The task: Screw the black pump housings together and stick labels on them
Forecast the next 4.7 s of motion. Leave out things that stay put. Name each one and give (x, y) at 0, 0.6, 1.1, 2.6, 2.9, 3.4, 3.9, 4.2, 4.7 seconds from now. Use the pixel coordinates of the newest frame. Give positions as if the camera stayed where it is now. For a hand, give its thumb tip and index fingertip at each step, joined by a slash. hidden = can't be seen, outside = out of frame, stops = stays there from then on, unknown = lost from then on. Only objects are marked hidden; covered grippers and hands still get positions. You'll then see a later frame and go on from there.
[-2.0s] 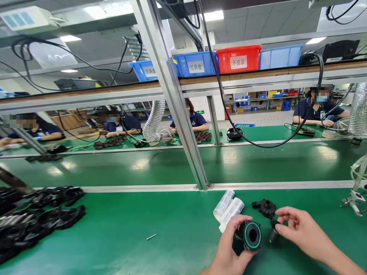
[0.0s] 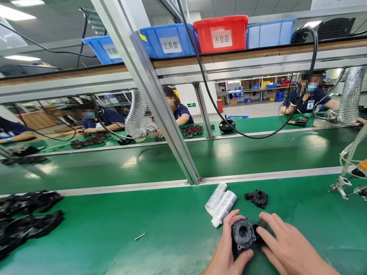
black pump housing body: (243, 235) (249, 243) (249, 245) (254, 243) (253, 241) (253, 240) (253, 241) (252, 239) (255, 243)
black impeller rotor: (261, 227) (268, 221) (261, 238) (254, 237) (254, 235) (254, 234) (254, 236) (253, 234) (256, 239)
green rubber O-ring: hidden (282, 242) (282, 242) (282, 242) (282, 242) (282, 242) (282, 242) (282, 242) (279, 233)
left hand: (245, 255)/(237, 216) (257, 264)/(241, 218) (257, 267)/(245, 219) (253, 270)/(243, 237) (252, 266)/(247, 245) (253, 271)/(247, 245) (259, 267)/(242, 208) (258, 268)/(243, 209) outside/(246, 213)
right hand: (271, 240)/(259, 232) (270, 230)/(266, 217) (263, 254)/(255, 231) (277, 251)/(269, 253) (274, 246)/(266, 247) (272, 246)/(263, 249) (283, 274)/outside (286, 250)/(292, 270) (286, 236)/(285, 244)

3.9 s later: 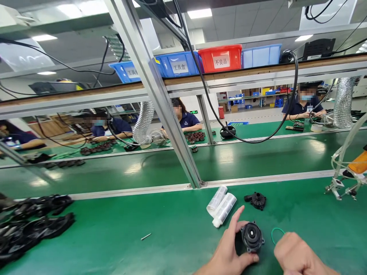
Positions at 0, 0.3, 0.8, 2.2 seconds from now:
black pump housing body: (252, 238) (251, 236) (253, 240) (252, 248)
black impeller rotor: (252, 234) (251, 232) (254, 236) (255, 244)
green rubber O-ring: (278, 237) (278, 237) (276, 231) (254, 245)
left hand: (257, 262)/(242, 208) (256, 263)/(242, 209) (260, 272)/(245, 212) outside/(247, 234)
right hand: (274, 260)/outside (278, 241)/(286, 262) (283, 234)/(282, 242) (262, 249)/(266, 259)

